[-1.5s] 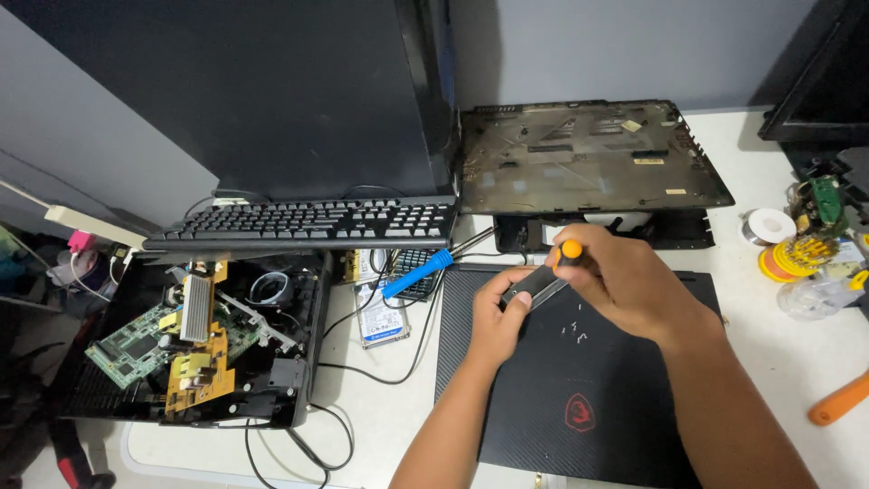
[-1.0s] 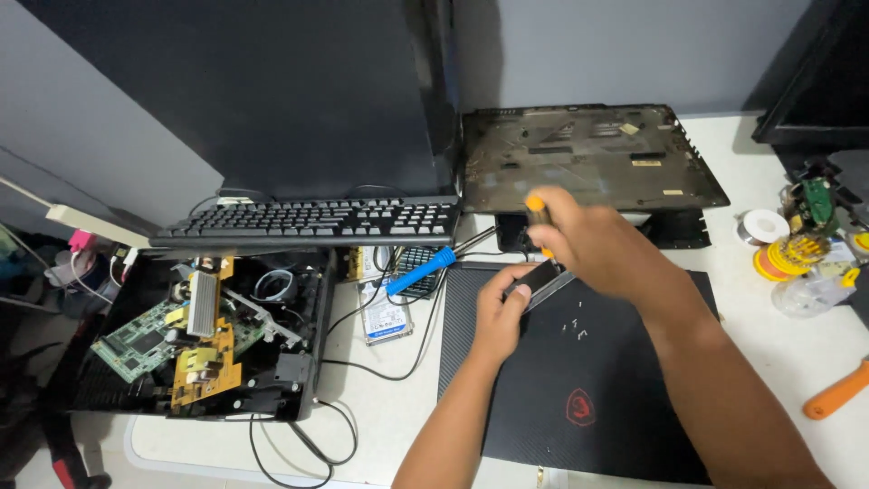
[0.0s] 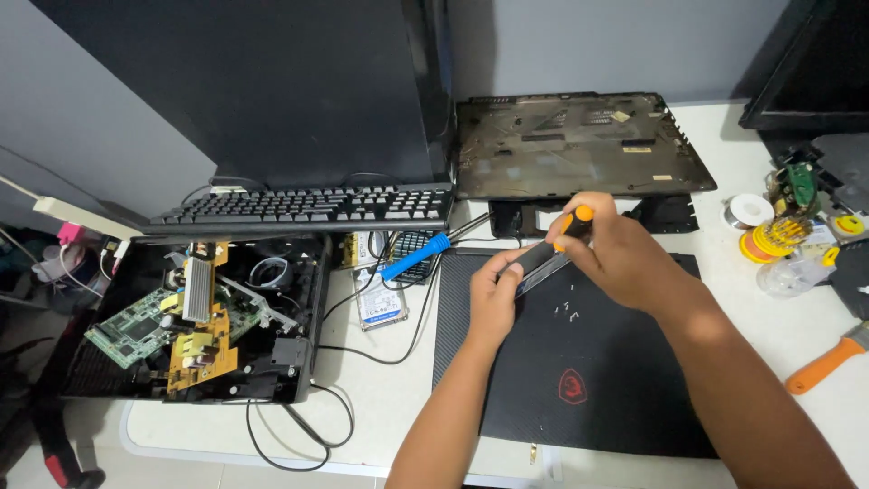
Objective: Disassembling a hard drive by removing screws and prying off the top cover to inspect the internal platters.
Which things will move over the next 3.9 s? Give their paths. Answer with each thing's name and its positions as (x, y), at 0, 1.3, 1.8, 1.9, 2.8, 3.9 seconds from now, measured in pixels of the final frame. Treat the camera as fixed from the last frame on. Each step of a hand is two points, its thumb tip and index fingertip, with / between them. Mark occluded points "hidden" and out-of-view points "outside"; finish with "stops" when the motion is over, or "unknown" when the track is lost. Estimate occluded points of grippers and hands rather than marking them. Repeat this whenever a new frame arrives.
black hard drive body with platter: (534, 259) (542, 261) (543, 253) (546, 251) (545, 254) (563, 241)
silver hard drive cover with label: (542, 273) (549, 270) (553, 268) (554, 266) (552, 270) (571, 255)
orange and black screwdriver: (574, 228) (569, 204) (614, 199) (616, 202) (587, 215) (623, 207)
left hand: (517, 267)/(534, 254) (535, 259)/(521, 268) (542, 259)/(518, 266) (542, 259)/(517, 266) (541, 258)/(520, 267) (559, 247)/(542, 242)
right hand: (557, 235)/(570, 212) (553, 221)/(553, 192) (599, 205)/(619, 175) (594, 213)/(614, 182) (570, 228)/(581, 204) (600, 219)/(622, 193)

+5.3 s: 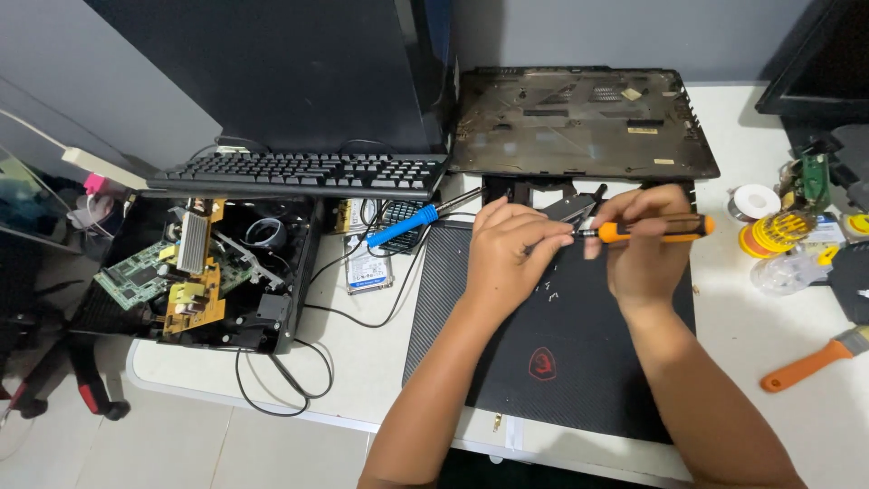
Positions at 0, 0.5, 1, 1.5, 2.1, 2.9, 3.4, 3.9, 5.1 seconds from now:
black hard drive body with platter: (565, 211) (567, 210) (567, 211) (564, 210) (568, 217) (568, 219) (561, 220) (562, 215) (535, 216)
silver hard drive cover with label: (577, 220) (577, 221) (576, 221) (573, 226) (571, 230) (575, 229) (573, 227) (572, 226) (543, 233)
orange and black screwdriver: (644, 228) (643, 228) (642, 227) (651, 220) (650, 199) (628, 189) (588, 157) (667, 167) (574, 334)
left hand: (569, 237)/(570, 230) (579, 239)/(578, 236) (582, 248)/(582, 244) (576, 247)/(583, 211) (547, 229)/(548, 213) (555, 233)/(552, 215) (555, 233)/(546, 213) (553, 232)/(541, 212) (522, 227)/(509, 220)
right hand: (672, 227)/(633, 216) (652, 213)/(631, 222) (618, 201)/(621, 227) (627, 191)/(631, 218) (614, 177)/(627, 198) (593, 171)/(614, 198) (561, 161)/(584, 175) (633, 159)/(636, 164) (562, 325)/(550, 315)

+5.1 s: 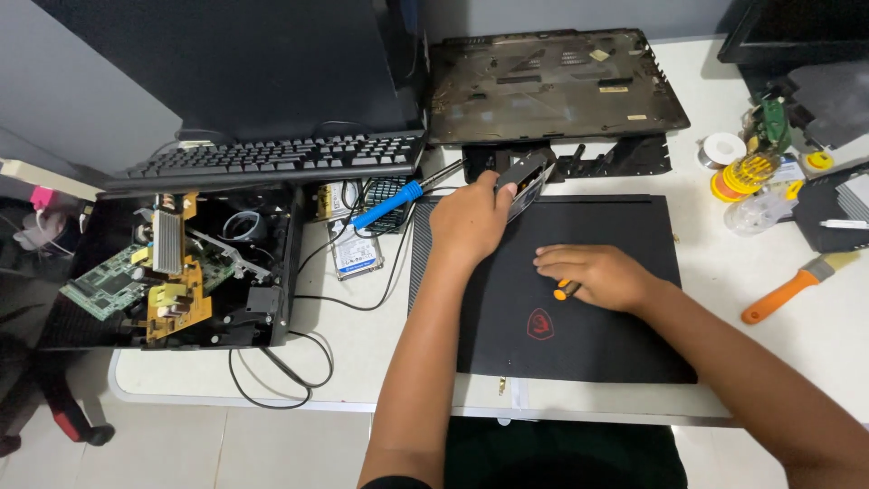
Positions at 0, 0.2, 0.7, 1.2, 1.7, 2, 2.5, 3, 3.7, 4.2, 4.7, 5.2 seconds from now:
black hard drive body with platter: (520, 175) (523, 177) (498, 206) (494, 245) (488, 239) (498, 246) (514, 249) (524, 240) (521, 247) (513, 252) (518, 224) (522, 233)
silver hard drive cover with label: (530, 192) (531, 192) (508, 220) (525, 237) (524, 236) (531, 238) (539, 231) (550, 221) (550, 216) (548, 241) (553, 228) (561, 234)
orange and black screwdriver: (566, 289) (593, 277) (621, 244) (522, 289) (528, 290) (540, 300) (577, 292) (616, 273) (621, 266) (592, 315) (578, 226) (575, 236)
left hand: (509, 187)/(494, 183) (509, 187)/(494, 183) (500, 191)/(482, 192) (495, 238)/(503, 242) (502, 251)/(498, 238) (504, 256)/(497, 239) (509, 257)/(497, 235) (535, 251)/(505, 229) (516, 255)/(499, 236) (504, 262)/(492, 224) (514, 272)/(498, 229) (513, 274)/(496, 231)
right hand: (554, 282)/(542, 274) (583, 269)/(569, 259) (617, 243)/(605, 227) (506, 305)/(512, 257) (515, 289)/(523, 268) (525, 291)/(534, 283) (552, 270)/(565, 278) (587, 250)/(597, 262) (596, 238)/(605, 252) (564, 291)/(573, 290) (536, 280)/(588, 182) (545, 289)/(581, 194)

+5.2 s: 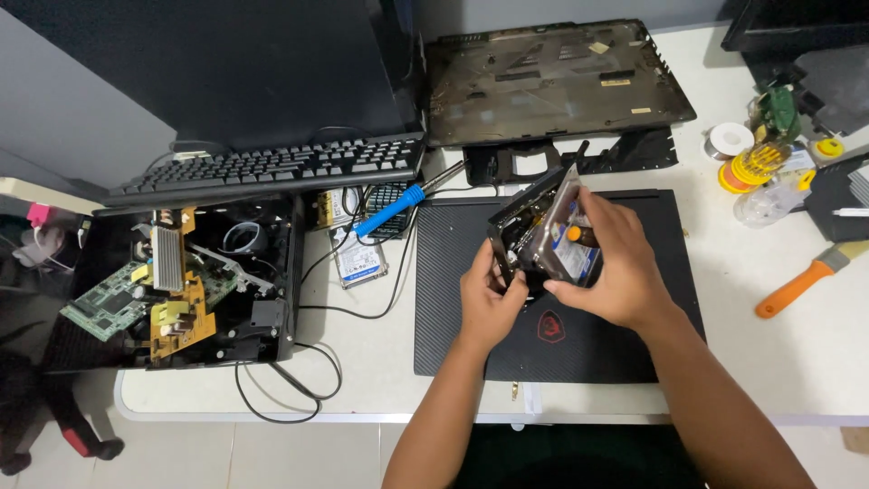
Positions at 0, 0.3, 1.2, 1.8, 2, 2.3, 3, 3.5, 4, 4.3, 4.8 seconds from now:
black hard drive body with platter: (527, 234) (535, 245) (521, 252) (510, 262) (508, 267) (507, 268) (510, 271) (509, 269) (504, 257) (505, 230) (505, 230)
silver hard drive cover with label: (566, 234) (618, 239) (608, 226) (588, 239) (584, 241) (585, 240) (586, 233) (590, 245) (582, 255) stops
orange and black screwdriver: (581, 235) hidden hidden (626, 219) (631, 225) (633, 221) (644, 220) (641, 220) (622, 234) stops
left hand: (518, 276)/(499, 232) (505, 280)/(487, 241) (497, 268)/(485, 224) (487, 264)/(470, 244) (484, 271)/(461, 262) (465, 256)/(460, 243) (501, 228)/(520, 219) (489, 221)/(507, 198) (486, 224)/(488, 220) (502, 221)/(502, 209) (565, 273)/(564, 252)
right hand: (552, 289)/(586, 192) (638, 263)/(599, 197) (656, 221)/(601, 208) (611, 233)/(605, 214) (600, 242)/(610, 212) (605, 238)/(612, 212) (617, 230)/(624, 210) (619, 233)/(619, 205) (604, 238)/(607, 220) (601, 240)/(616, 207) (599, 239)/(613, 208)

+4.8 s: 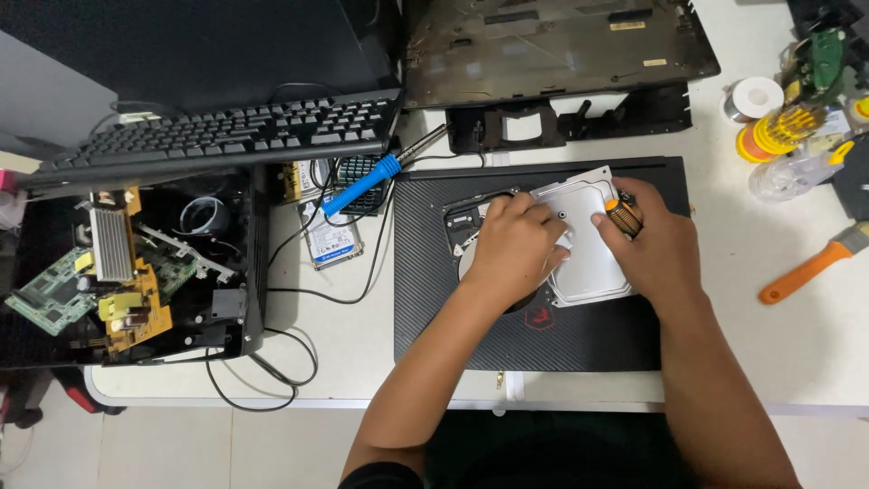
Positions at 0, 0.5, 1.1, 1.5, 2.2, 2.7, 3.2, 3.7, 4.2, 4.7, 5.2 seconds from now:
silver hard drive cover with label: (584, 239) (605, 234) (592, 225) (642, 198) (596, 230) (597, 198) (588, 222) (595, 222) (595, 223) (582, 202) (591, 187)
orange and black screwdriver: (623, 216) (654, 242) (637, 279) (700, 241) (717, 264) (667, 288) (700, 336) (685, 306) (687, 291) (823, 279) hidden
left hand: (559, 256)/(559, 232) (574, 241)/(575, 200) (565, 221)/(556, 193) (586, 239)/(587, 216) (575, 246)/(562, 260) (559, 227)/(559, 225) (571, 246)/(565, 259) (582, 258)/(578, 265) (588, 260)/(580, 266) (534, 217)/(552, 211) (544, 212)/(541, 192)
right hand: (599, 220)/(618, 183) (597, 257)/(618, 195) (587, 273)/(608, 248) (655, 223)/(669, 211) (728, 286)/(657, 233) (633, 272)/(643, 251) (705, 354)/(652, 302) (669, 306)/(648, 275) (647, 264)/(636, 266) (816, 250)/(795, 248) unknown

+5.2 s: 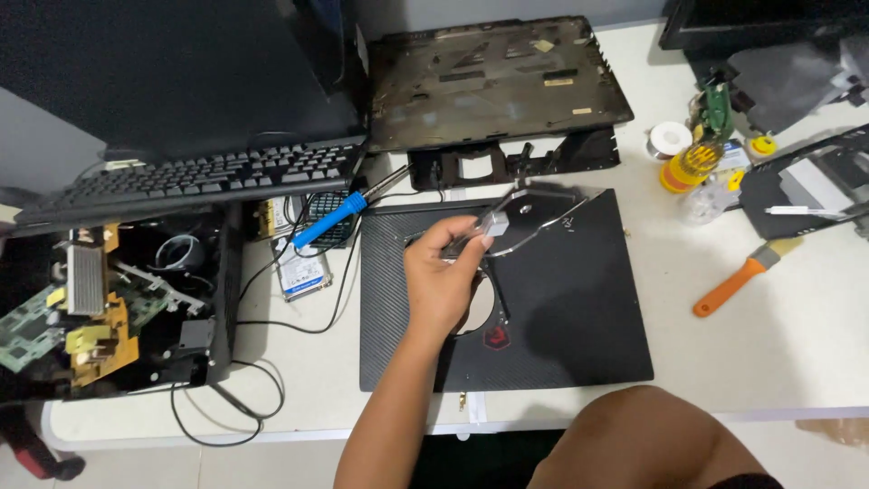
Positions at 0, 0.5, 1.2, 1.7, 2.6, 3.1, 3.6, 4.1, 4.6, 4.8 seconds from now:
silver hard drive cover with label: (527, 217) (524, 222) (493, 259) (482, 243) (485, 253) stops
orange and black screwdriver: hidden hidden (583, 240) (586, 244) (765, 147) (731, 153) (728, 153) (589, 238) (590, 244) (752, 147)
left hand: (487, 240)/(483, 222) (485, 232)/(492, 236) (450, 261)/(474, 264) (530, 266)/(526, 268) (535, 264)/(536, 264) (552, 262)/(550, 240) (550, 262)/(548, 237) (545, 260)/(549, 241) (547, 260)/(549, 238) (545, 261)/(548, 233)

